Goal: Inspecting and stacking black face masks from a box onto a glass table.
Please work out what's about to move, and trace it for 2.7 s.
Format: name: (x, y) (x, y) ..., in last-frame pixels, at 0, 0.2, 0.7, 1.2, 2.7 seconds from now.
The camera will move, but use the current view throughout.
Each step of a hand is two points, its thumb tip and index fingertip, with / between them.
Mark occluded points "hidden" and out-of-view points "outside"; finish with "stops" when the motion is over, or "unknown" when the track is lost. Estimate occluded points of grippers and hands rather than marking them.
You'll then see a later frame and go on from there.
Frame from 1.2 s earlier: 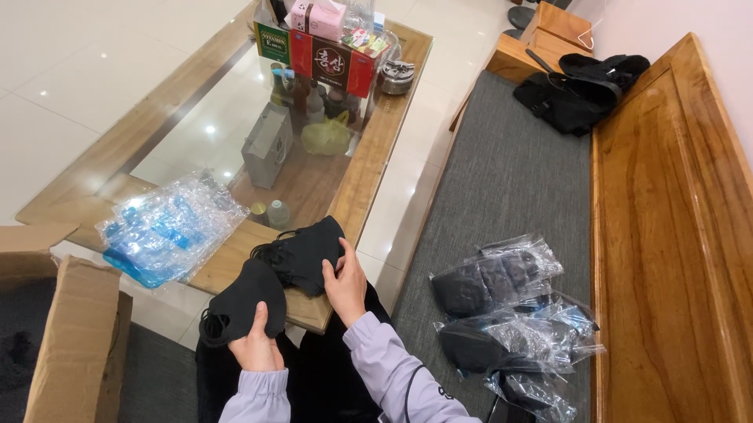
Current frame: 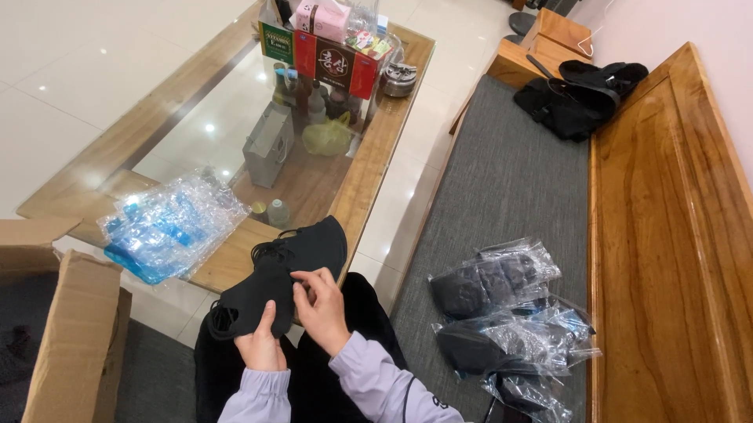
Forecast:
black face mask: hidden hidden hidden (269, 289) (310, 249)
right hand: (298, 284)/(291, 276) (291, 291)/(288, 274) (287, 301)/(289, 273) (289, 298)/(290, 293) (325, 262)/(327, 247)

